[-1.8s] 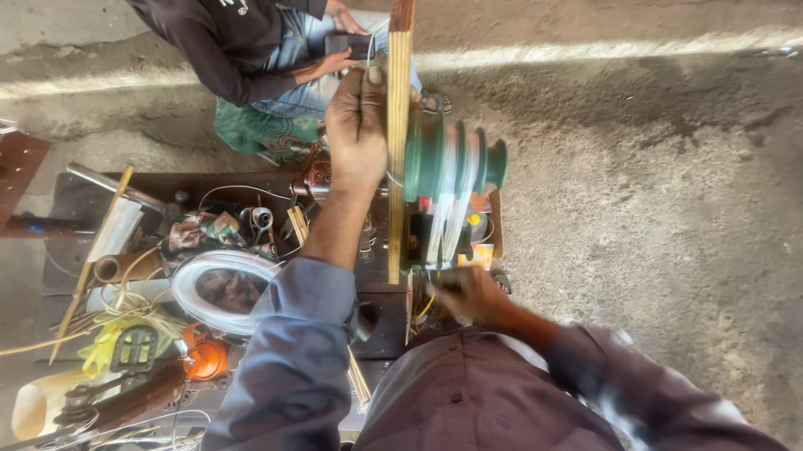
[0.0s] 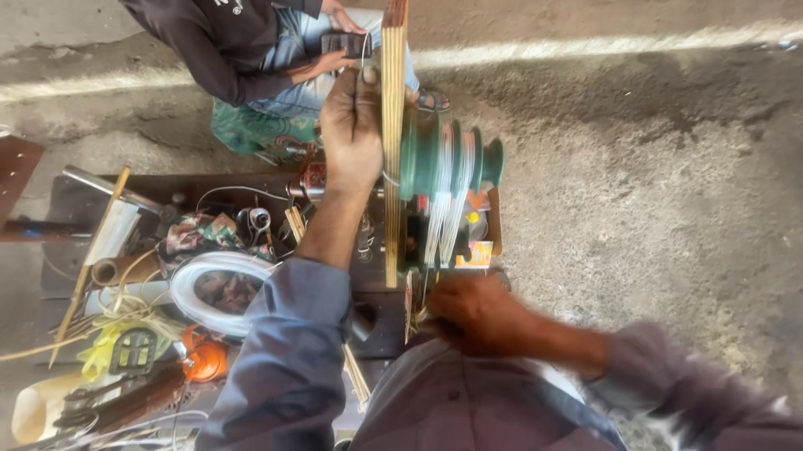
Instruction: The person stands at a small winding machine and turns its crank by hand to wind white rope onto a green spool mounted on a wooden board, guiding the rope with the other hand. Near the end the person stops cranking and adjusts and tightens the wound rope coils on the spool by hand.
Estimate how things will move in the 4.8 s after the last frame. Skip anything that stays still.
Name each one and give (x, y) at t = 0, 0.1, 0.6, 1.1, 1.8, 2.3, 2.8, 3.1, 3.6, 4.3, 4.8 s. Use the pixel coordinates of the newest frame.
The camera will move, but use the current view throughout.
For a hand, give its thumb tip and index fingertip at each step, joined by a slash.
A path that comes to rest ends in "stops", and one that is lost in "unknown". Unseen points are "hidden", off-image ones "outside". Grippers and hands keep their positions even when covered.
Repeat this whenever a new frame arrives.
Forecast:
right hand: (440, 306)/(441, 298) (470, 224)/(468, 218) (446, 294)/(445, 297) (435, 289)/(440, 269) (455, 300)/(456, 297) (433, 305)/(441, 290) (434, 241)/(434, 228) (485, 164)/(480, 164) (451, 317)/(458, 311) (457, 294)/(454, 290) (433, 267)/(439, 262)

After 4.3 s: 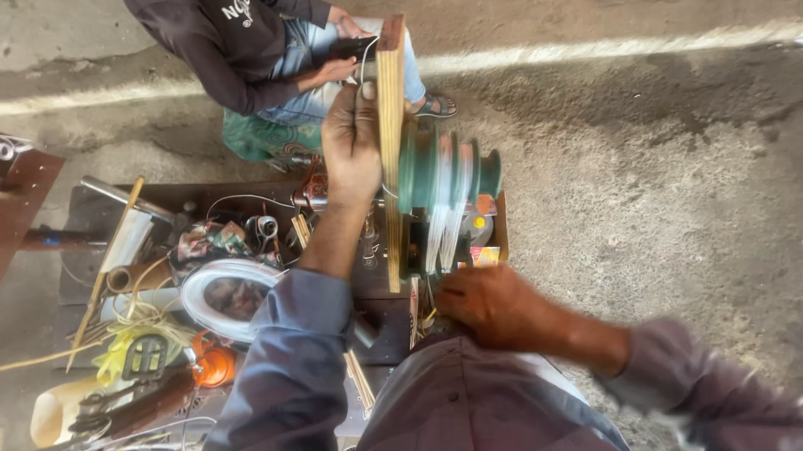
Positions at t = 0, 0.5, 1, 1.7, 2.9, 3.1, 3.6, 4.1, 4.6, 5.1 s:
right hand: (459, 300)/(455, 296) (437, 272)/(442, 268) (451, 172)/(438, 167) (450, 265)/(439, 249) (442, 245)/(444, 249) (441, 308)/(446, 302) (438, 307)/(446, 300) (441, 223)/(438, 210) (449, 145)/(449, 130) (463, 77)/(478, 76)

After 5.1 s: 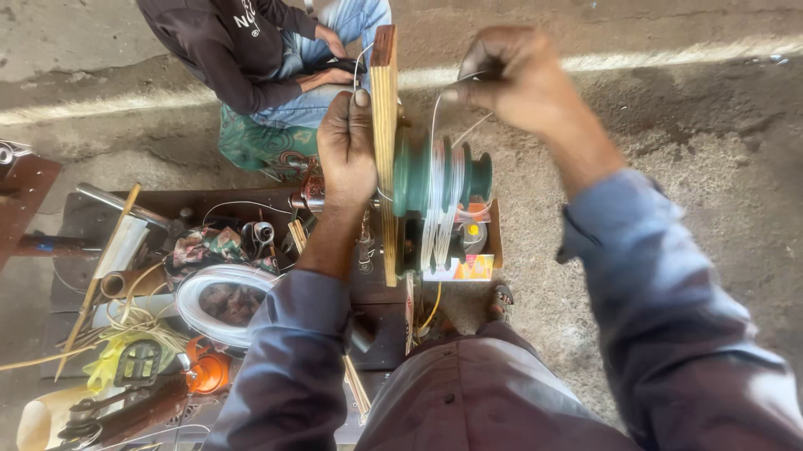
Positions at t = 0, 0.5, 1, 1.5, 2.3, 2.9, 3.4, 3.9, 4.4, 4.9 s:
white rope: (443, 203) (453, 200) (452, 192) (467, 194) (454, 195) (447, 196) (444, 197) (432, 218) (445, 197) (444, 199)
right hand: (455, 86)/(469, 86) (496, 29)/(507, 30) outside (411, 262)/(411, 267) (415, 261)/(422, 262) (413, 217)/(421, 219) (444, 81)/(459, 85) (449, 190)/(433, 195) (430, 211)/(430, 216) (414, 324)/(424, 324)

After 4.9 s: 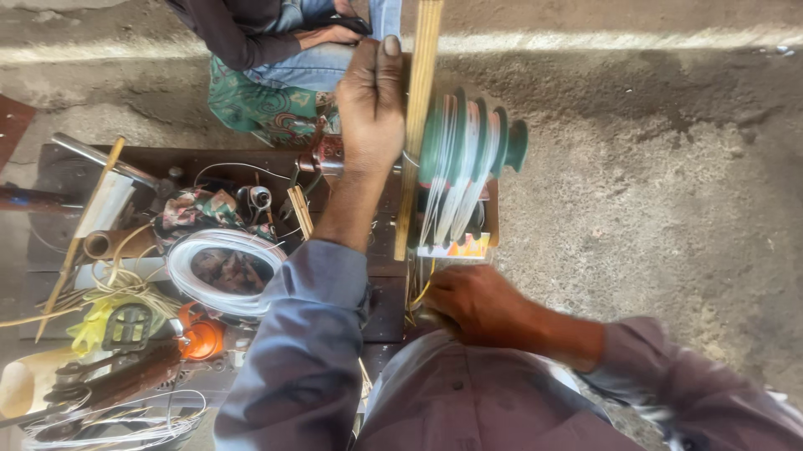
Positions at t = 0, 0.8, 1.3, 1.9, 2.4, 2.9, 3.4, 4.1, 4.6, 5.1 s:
left hand: (390, 46)/(402, 73) (390, 53)/(400, 82) (386, 54)/(400, 82) (386, 51)/(396, 85) (389, 53)/(398, 87) (389, 53)/(399, 85) (387, 52)/(397, 84) (389, 51)/(401, 82) (390, 55)/(397, 86) (391, 54)/(397, 89)
right hand: (423, 302)/(433, 302) (432, 289)/(438, 284) (424, 186)/(429, 191) (444, 90)/(454, 97) (487, 152)/(497, 155) (428, 293)/(437, 285) (443, 124)/(450, 118) (465, 67)/(461, 61) (479, 183)/(499, 182) (425, 247)/(434, 253)

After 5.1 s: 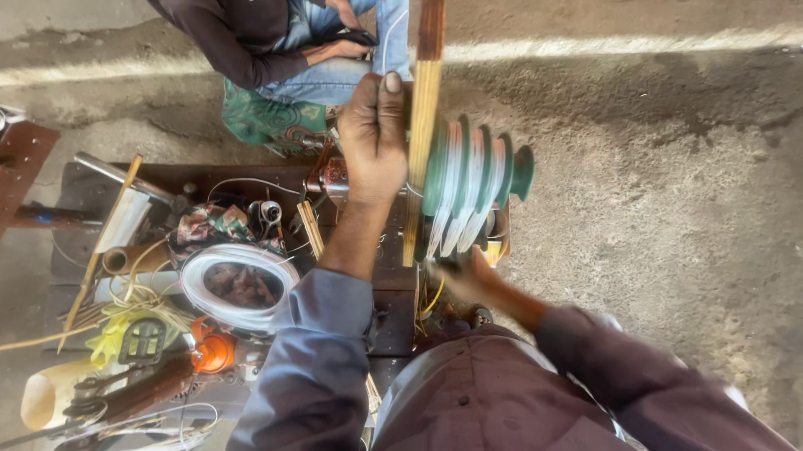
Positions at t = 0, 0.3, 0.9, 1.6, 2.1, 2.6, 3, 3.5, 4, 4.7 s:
white rope: (469, 190) (463, 195) (465, 190) (467, 188) (471, 185) (456, 192) (471, 188) (466, 189) (460, 188) (452, 197)
right hand: (431, 261)/(440, 266) (480, 148)/(495, 142) unknown

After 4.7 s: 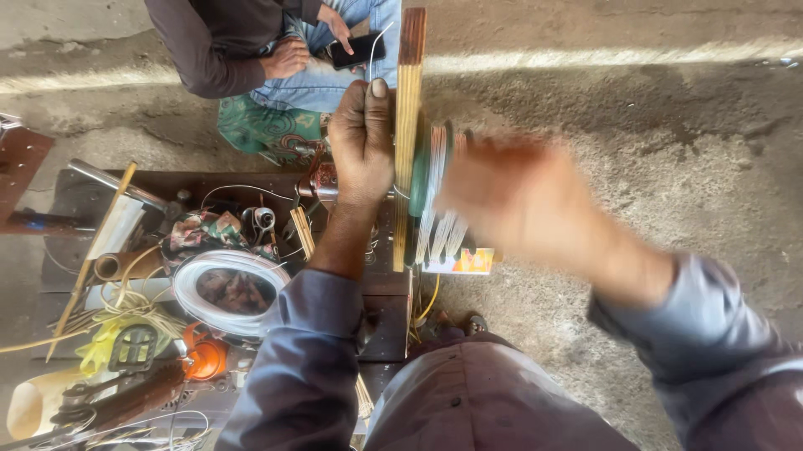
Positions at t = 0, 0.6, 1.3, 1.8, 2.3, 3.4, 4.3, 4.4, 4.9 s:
white rope: (439, 200) (453, 193) (450, 192) (457, 196) (455, 194) (439, 196) (450, 202) (450, 201) (455, 195)
right hand: (466, 196)/(466, 192) (459, 270)/(458, 276) (463, 244)/(466, 246) (420, 297)/(429, 293) (426, 164)/(438, 172) (482, 205)/(480, 213) (448, 177)/(463, 154) (474, 209)/(473, 191) (474, 126)/(505, 137)

